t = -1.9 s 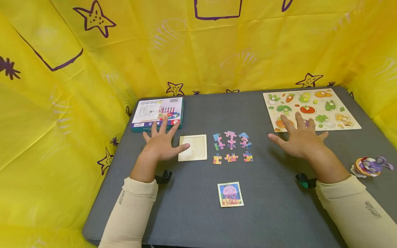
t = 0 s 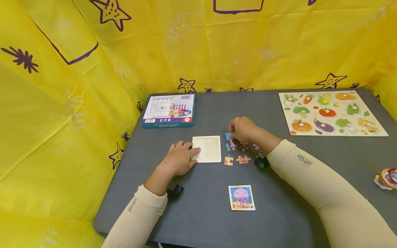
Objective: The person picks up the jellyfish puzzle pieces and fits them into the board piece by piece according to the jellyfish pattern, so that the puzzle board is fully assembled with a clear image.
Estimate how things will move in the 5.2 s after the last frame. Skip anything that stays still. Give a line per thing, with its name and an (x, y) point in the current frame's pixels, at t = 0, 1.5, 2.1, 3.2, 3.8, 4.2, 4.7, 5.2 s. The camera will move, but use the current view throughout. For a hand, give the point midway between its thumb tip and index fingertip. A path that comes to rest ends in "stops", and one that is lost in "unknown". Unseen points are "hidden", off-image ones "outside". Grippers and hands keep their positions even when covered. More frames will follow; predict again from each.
blue and pink corner puzzle piece: (229, 136) (199, 142) stops
pink jellyfish head puzzle piece: hidden hidden (241, 134) (206, 142) stops
blue corner puzzle piece with pink tab: (257, 137) (257, 137) (257, 137) (257, 137) (256, 136) (255, 136) (254, 135) (226, 135)
left hand: (196, 156) (198, 156) (200, 153) (202, 149) (201, 149) (206, 150) stops
right hand: (228, 136) (217, 130) (243, 135) (206, 142) (220, 133) (250, 134) (253, 136) (226, 135)

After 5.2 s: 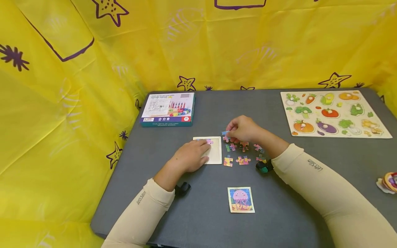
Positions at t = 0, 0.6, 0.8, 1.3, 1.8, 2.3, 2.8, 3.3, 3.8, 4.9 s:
blue corner puzzle piece with pink tab: (226, 136) (215, 143) stops
green and pink edge puzzle piece: (231, 147) (231, 147) (231, 147) (230, 148) (230, 147) (216, 147) (198, 149) stops
pink cross-shaped puzzle piece: (244, 145) (244, 145) (244, 145) (244, 145) (244, 145) (244, 145) (244, 145) (244, 145) (244, 145) (214, 147)
left hand: (208, 153) (209, 153) (209, 153) (210, 153) (199, 151) (195, 152) (194, 148) (194, 146) (198, 146) (200, 147)
right hand: (226, 135) (214, 141) (216, 140) (229, 146) (232, 148) (217, 146) (200, 149) (202, 146) (226, 139) (213, 144)

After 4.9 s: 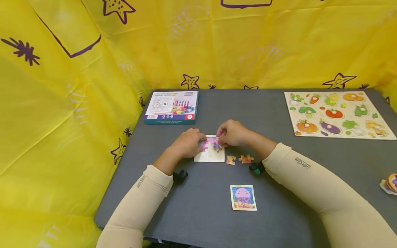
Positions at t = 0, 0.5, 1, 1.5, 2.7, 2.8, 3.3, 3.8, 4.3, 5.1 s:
pink cross-shaped puzzle piece: (218, 145) (207, 145) (209, 147) stops
pink and blue edge puzzle piece: hidden hidden hidden hidden (239, 143) (230, 144) (216, 146) stops
yellow-orange corner puzzle piece: (231, 160) (231, 160) (231, 160) (231, 160) (231, 160) (231, 160) (231, 160) (231, 160) (231, 159) (210, 151)
left hand: (203, 145) (203, 145) (205, 145) (208, 145) (211, 146) (211, 146) (211, 144) (211, 145) (209, 144) (197, 154)
right hand: (217, 142) (209, 145) (209, 141) (224, 138) (238, 142) (229, 142) (216, 145) (223, 146) (230, 160) (211, 149)

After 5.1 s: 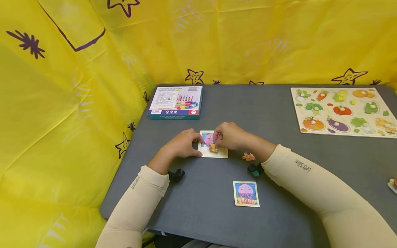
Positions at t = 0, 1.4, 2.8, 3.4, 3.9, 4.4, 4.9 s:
yellow-orange corner puzzle piece: (213, 147) (205, 149) (204, 151) (204, 151) hidden hidden hidden
orange and pink edge puzzle piece: (249, 157) hidden (248, 156) (227, 153) (211, 150) (212, 151) (215, 151)
left hand: (200, 150) (199, 149) (202, 147) (202, 150) (204, 150) (204, 149) (213, 151)
right hand: (214, 146) (205, 143) (247, 158) (228, 153) (212, 150) (215, 146) (241, 148)

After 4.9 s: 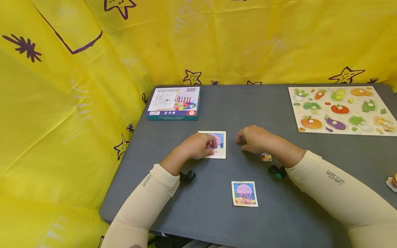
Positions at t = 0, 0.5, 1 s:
orange and blue corner puzzle piece: (266, 157) (264, 155) (229, 148)
right hand: (239, 148) (262, 156) (231, 147)

